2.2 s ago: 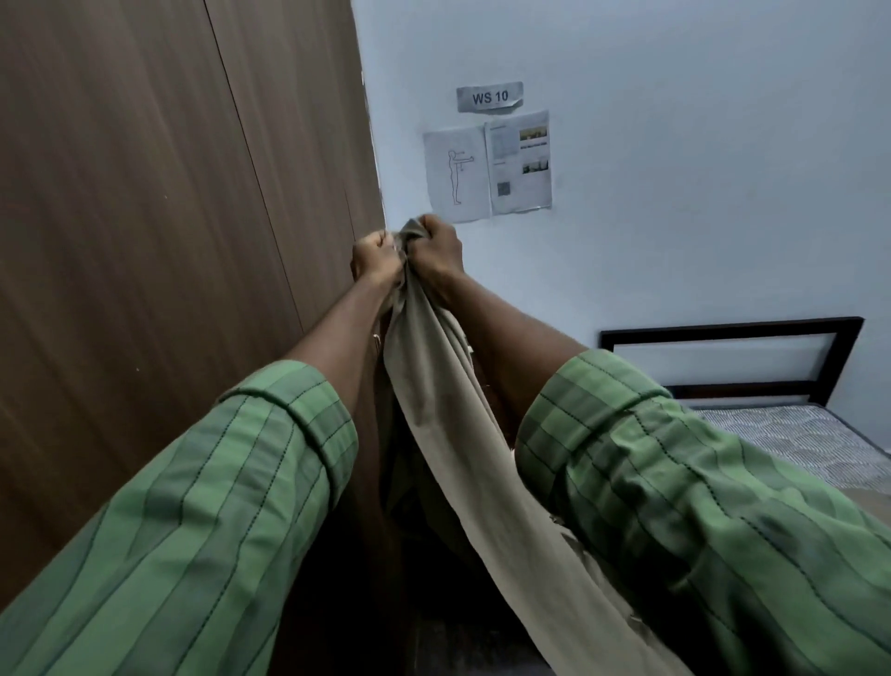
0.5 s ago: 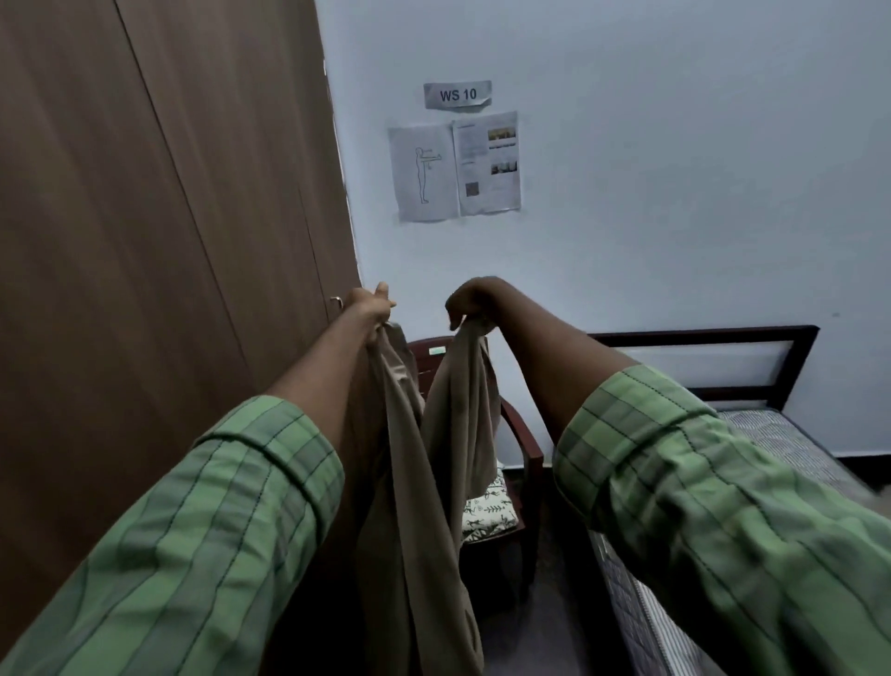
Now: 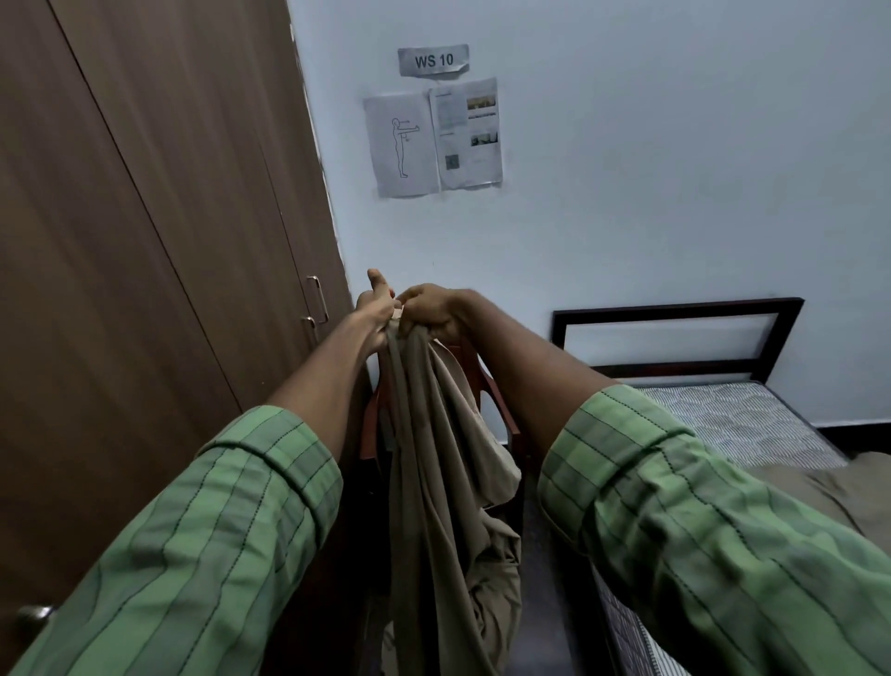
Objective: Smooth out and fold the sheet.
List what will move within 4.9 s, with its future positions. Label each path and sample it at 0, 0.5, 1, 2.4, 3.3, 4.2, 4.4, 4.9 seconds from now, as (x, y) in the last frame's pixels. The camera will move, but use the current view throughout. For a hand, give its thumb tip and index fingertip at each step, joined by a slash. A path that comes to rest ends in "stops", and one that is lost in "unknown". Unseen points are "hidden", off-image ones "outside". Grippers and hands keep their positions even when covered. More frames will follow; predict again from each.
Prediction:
khaki striped bed sheet: (445, 488) (447, 492) (444, 500) (449, 535) (433, 534) (432, 501) (435, 509) (453, 490)
left hand: (375, 266)/(398, 300) (430, 338)/(418, 331) (398, 310)/(398, 335) (446, 363)/(443, 350) (400, 344)/(405, 346) (335, 305)/(341, 306) (324, 328)/(327, 331) (310, 343)/(322, 347)
right hand: (405, 332)/(397, 329) (432, 324)/(428, 330) (420, 331)/(423, 331) (441, 341)/(440, 336) (429, 440)/(424, 430) (490, 479)/(494, 474) (496, 422)/(489, 422) (515, 326)/(502, 319)

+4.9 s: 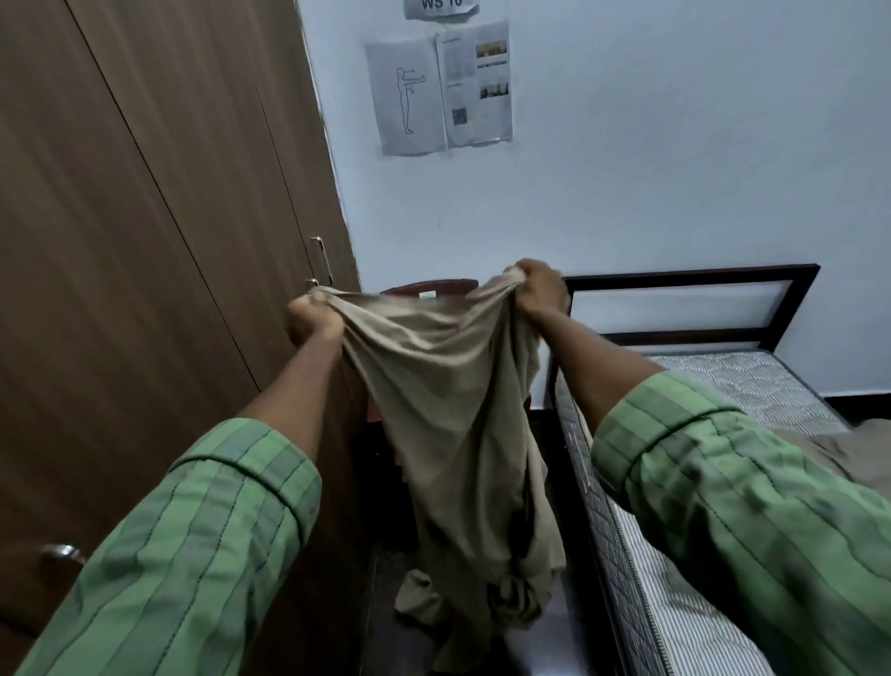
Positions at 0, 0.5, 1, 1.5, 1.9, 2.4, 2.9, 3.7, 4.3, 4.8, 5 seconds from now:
khaki striped bed sheet: (459, 446) (436, 380) (457, 420) (471, 441) (481, 380) (491, 403) (477, 391) (470, 420) (470, 393) (482, 415) (491, 424)
left hand: (315, 300)/(327, 304) (281, 215)/(291, 221) (287, 258)/(293, 263) (340, 255)/(351, 260) (320, 197)/(322, 205) (346, 228)/(353, 244) (302, 223)/(314, 242) (321, 234)/(326, 255) (287, 208)/(295, 223) (378, 243)/(388, 267) (460, 252)/(461, 271)
right hand: (524, 283)/(510, 276) (545, 218)/(535, 218) (559, 328)/(573, 339) (552, 288)/(549, 287) (610, 188)/(603, 180) (593, 271)/(595, 271) (635, 218)/(618, 214) (594, 233)/(588, 242) (607, 248)/(602, 251) (569, 250)/(578, 254) (528, 262)/(523, 262)

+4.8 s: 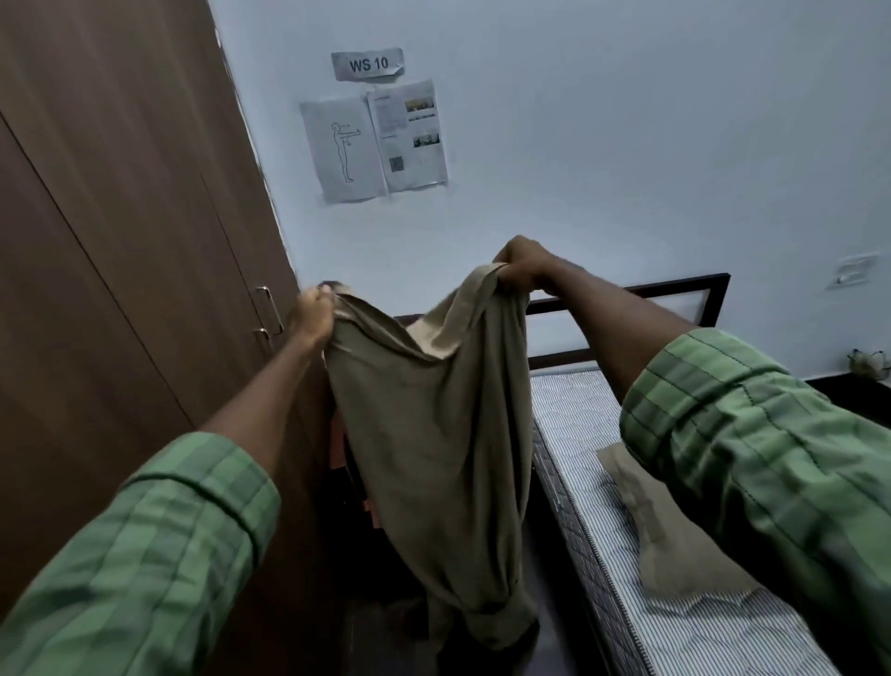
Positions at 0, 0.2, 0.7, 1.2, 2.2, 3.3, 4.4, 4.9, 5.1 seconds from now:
khaki striped bed sheet: (439, 446) (449, 453) (447, 460) (440, 465) (472, 495) (490, 513) (490, 518) (447, 501) (442, 508)
left hand: (323, 289)/(334, 311) (402, 291)/(405, 309) (437, 300)/(426, 307) (399, 317)/(398, 310) (464, 375)/(457, 374) (504, 423)/(482, 427) (453, 396)/(436, 391) (453, 411)/(440, 402) (450, 441)/(442, 421)
right hand: (503, 282)/(510, 285) (467, 296)/(462, 296) (435, 308)/(446, 280) (485, 405)/(467, 398) (510, 501)/(505, 491) (540, 562)/(556, 558) (560, 534)/(572, 527) (449, 448)/(448, 414) (456, 441)/(444, 425)

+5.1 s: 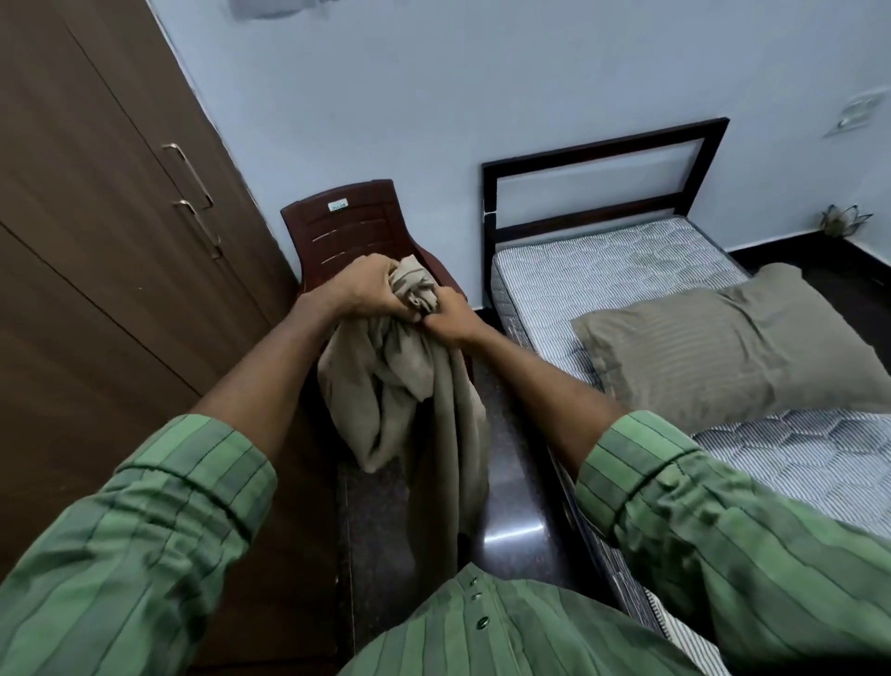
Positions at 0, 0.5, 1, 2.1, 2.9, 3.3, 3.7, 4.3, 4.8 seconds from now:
khaki striped bed sheet: (415, 390) (414, 404) (438, 410) (427, 374) (393, 275) (395, 289) (394, 316) (390, 246) (385, 254)
left hand: (419, 321)/(409, 300) (381, 271)/(402, 255) (417, 288)/(403, 269) (301, 305)/(293, 263) (172, 76)/(175, 82) (158, 138)/(168, 134) (179, 164)/(180, 149) outside outside
right hand: (426, 321)/(412, 304) (426, 352)/(423, 349) (402, 289)/(398, 276) (505, 231)/(496, 225) (532, 54)/(514, 62) (500, 72)/(475, 75) (493, 85)/(469, 95) outside outside

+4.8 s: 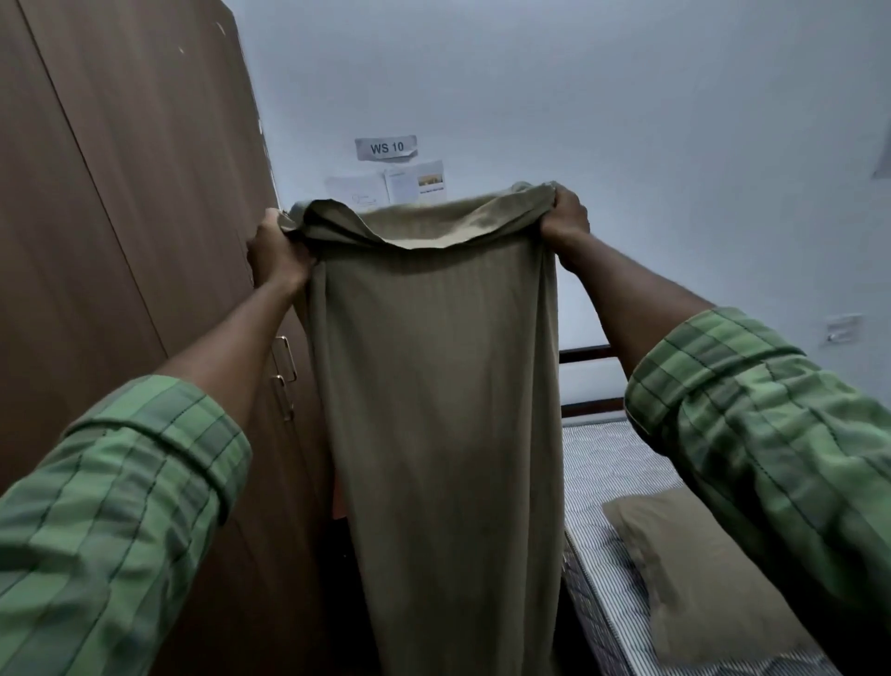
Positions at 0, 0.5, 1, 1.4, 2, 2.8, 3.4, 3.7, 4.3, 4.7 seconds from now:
khaki striped bed sheet: (439, 425) (450, 431) (475, 452) (580, 470) outside outside outside outside outside outside
left hand: (294, 232)/(292, 235) (298, 252)/(308, 262) (370, 279)/(358, 262) (517, 259)/(502, 250) outside outside outside outside outside outside
right hand: (541, 200)/(526, 202) (503, 229)/(490, 247) (554, 267)/(558, 278) (765, 268)/(761, 285) outside unknown

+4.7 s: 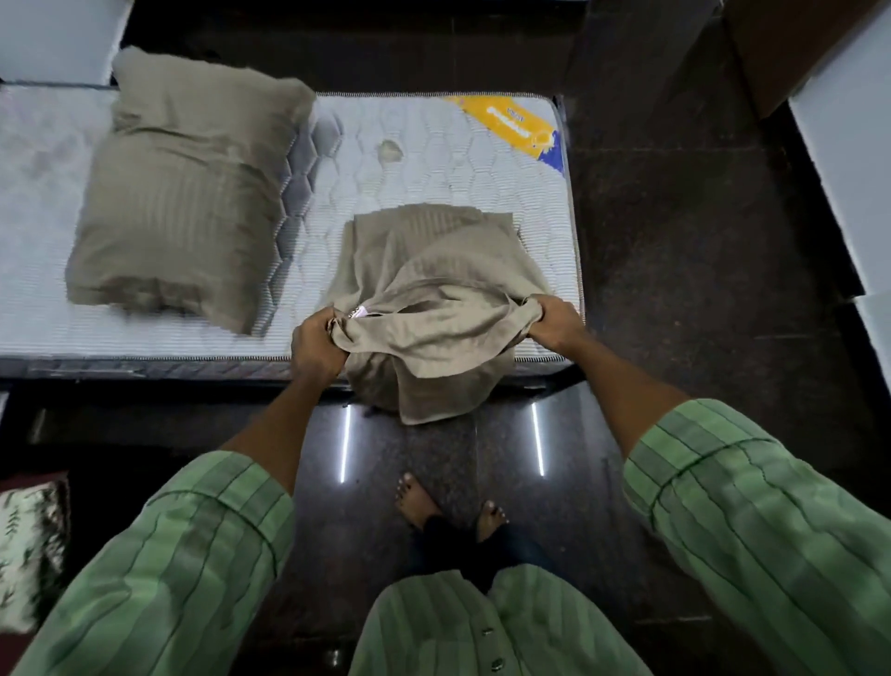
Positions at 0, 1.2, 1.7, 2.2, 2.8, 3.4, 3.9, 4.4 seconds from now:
left hand: (348, 337)/(347, 334) (415, 395)/(412, 387) (419, 412)/(419, 390) (428, 436)/(431, 432) (415, 283)/(418, 283) (410, 234)/(406, 236) (383, 239)/(372, 245) (371, 242)/(371, 253)
right hand: (520, 329)/(523, 322) (450, 392)/(446, 390) (447, 404)/(444, 382) (453, 437)/(453, 427) (459, 283)/(457, 285) (485, 233)/(492, 238) (487, 235)/(496, 233) (477, 233)/(484, 239)

